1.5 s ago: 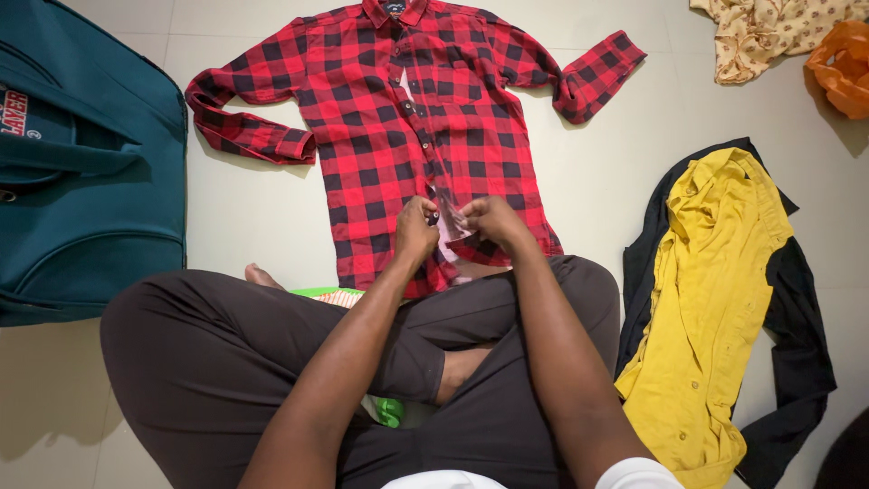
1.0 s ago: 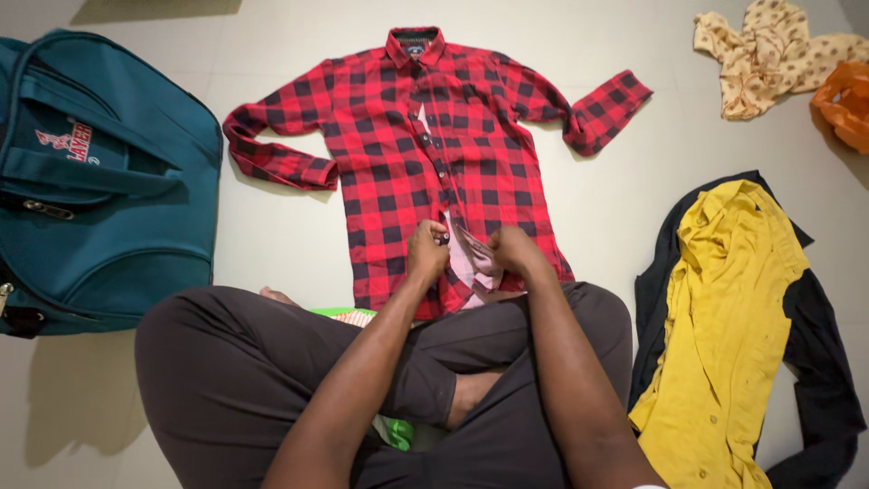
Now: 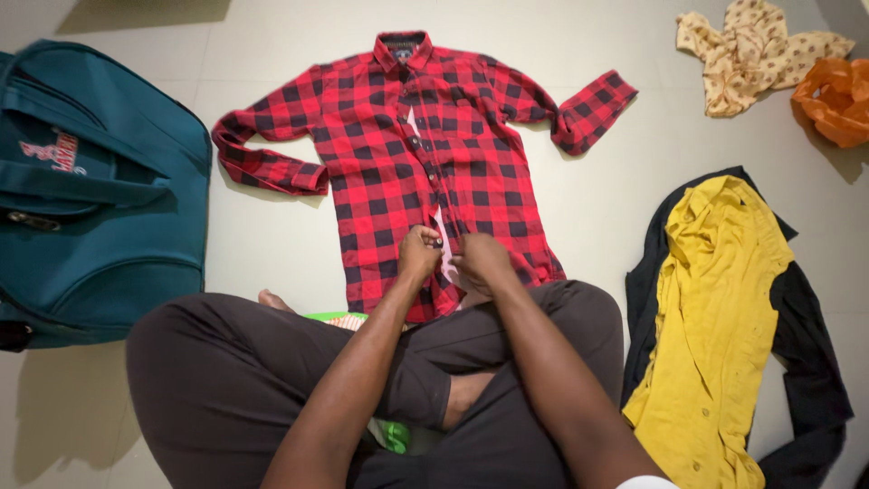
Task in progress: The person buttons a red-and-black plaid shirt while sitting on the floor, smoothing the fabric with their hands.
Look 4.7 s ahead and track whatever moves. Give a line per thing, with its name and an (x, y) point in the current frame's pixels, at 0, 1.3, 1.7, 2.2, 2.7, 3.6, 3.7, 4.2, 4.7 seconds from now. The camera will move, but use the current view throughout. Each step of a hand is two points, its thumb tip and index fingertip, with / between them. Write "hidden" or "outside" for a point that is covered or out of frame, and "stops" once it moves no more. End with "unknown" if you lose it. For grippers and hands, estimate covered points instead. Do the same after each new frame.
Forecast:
right hand: (453, 263)/(466, 251) (454, 238)/(453, 238) (452, 242)/(452, 240) (450, 236)/(450, 235) (450, 234)/(450, 236) (449, 233)/(446, 235) (448, 232)/(446, 235) (451, 230)/(446, 234) (446, 237)/(446, 237)

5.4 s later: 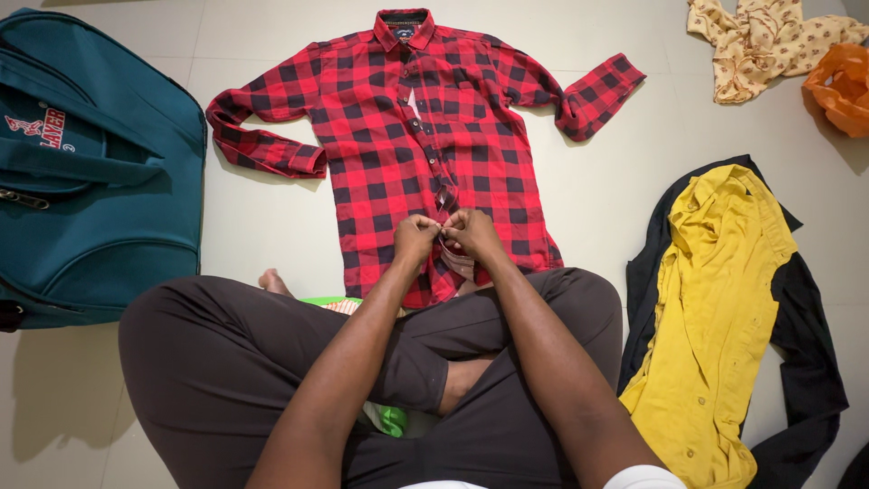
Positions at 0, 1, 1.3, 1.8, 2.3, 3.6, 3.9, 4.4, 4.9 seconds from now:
red-and-black plaid shirt: (430, 153) (429, 160) (426, 164) (414, 164) (415, 170) (417, 154) stops
left hand: (436, 226)/(436, 227) (440, 263)/(424, 252) (436, 265)/(420, 254) (366, 274)/(356, 213) (403, 257)/(389, 211) (427, 210)/(420, 204) (425, 208)/(418, 201) (424, 194)/(416, 197) (422, 196)/(414, 199)
right hand: (446, 231)/(448, 230) (455, 262)/(463, 254) (455, 267)/(458, 258) (459, 276)/(477, 218) (460, 238)/(471, 201) (436, 205)/(442, 201) (439, 194)/(444, 183) (427, 195)/(428, 210) (430, 195)/(424, 199)

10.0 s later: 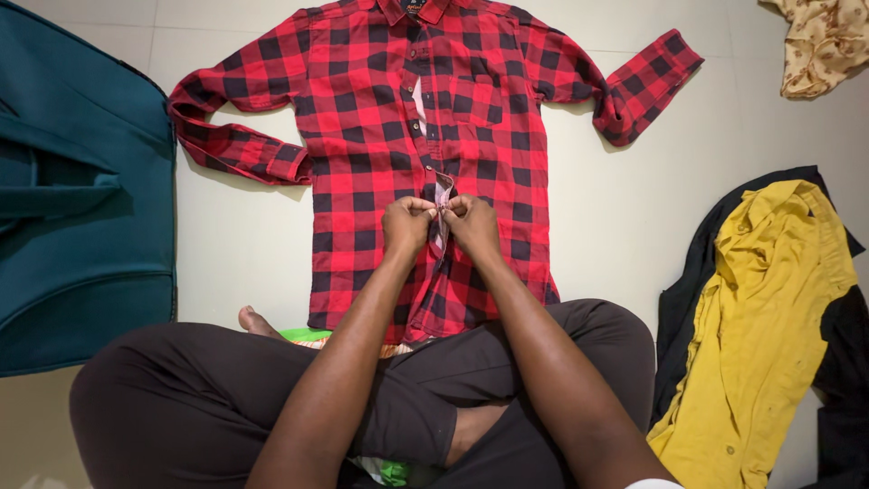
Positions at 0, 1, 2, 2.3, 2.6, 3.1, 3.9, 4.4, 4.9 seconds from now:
left hand: (433, 210)/(430, 208) (433, 209)/(431, 208) (433, 206)/(431, 205) (435, 201)/(432, 204) (432, 202)/(430, 204) (431, 204)/(428, 206) (422, 208)/(416, 197) (415, 214)/(385, 178) (440, 251)/(409, 209)
right hand: (446, 212)/(450, 208) (443, 210)/(444, 210) (447, 205)/(440, 206) (446, 207)/(443, 207) (440, 210)/(441, 208) (441, 210)/(441, 209) (447, 214)/(444, 200) (490, 213)/(512, 172) (470, 236)/(487, 185)

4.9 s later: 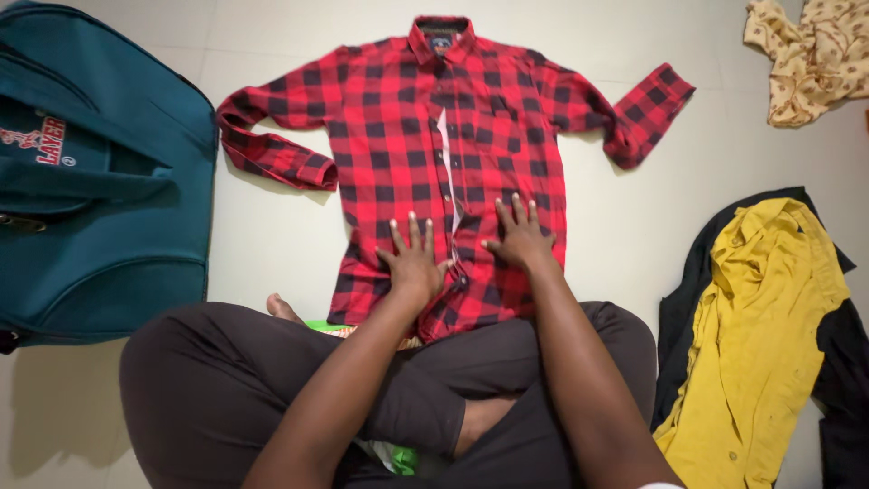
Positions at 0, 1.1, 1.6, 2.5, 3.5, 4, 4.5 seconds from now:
left hand: (453, 256)/(426, 216) (455, 204)/(449, 194) (459, 212)/(446, 206) (453, 215)/(447, 209) (451, 212)/(442, 209) (452, 215)/(450, 209) (451, 215)/(452, 209)
right hand: (481, 244)/(498, 198) (461, 205)/(474, 198) (469, 215)/(471, 199) (462, 216)/(464, 220) (476, 216)/(475, 202) (466, 215)/(468, 199) (464, 212)/(463, 213)

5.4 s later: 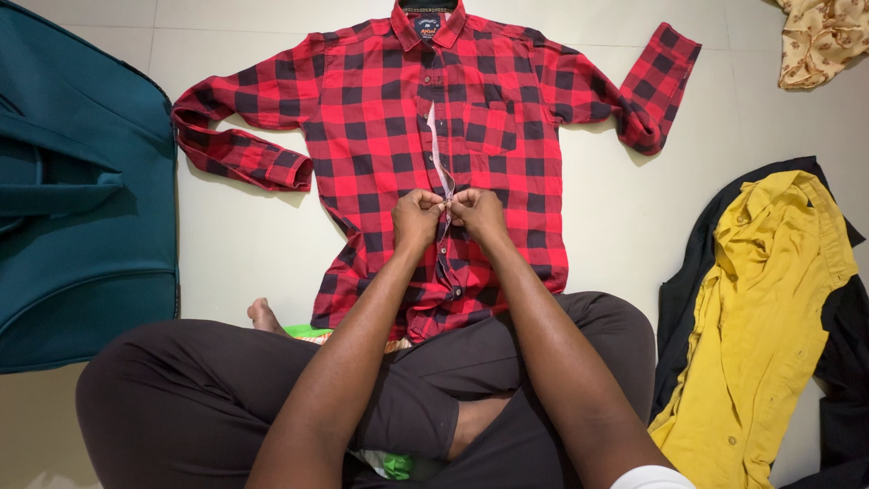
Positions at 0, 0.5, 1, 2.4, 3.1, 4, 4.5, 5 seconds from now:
red-and-black plaid shirt: (436, 167) (436, 168) (437, 168) (431, 170) (432, 165) (446, 185) stops
left hand: (440, 204)/(438, 201) (440, 204)/(437, 202) (439, 204)/(437, 203) (432, 204)/(419, 188) (427, 213)/(389, 170) (434, 217)/(421, 171) (441, 192)/(439, 188) (448, 200)/(433, 196)
right hand: (451, 203)/(451, 204) (452, 204)/(450, 204) (453, 202)/(446, 201) (445, 212)/(445, 205) (469, 208)/(499, 159) (492, 212)/(506, 167) (449, 198)/(459, 190) (473, 192)/(473, 181)

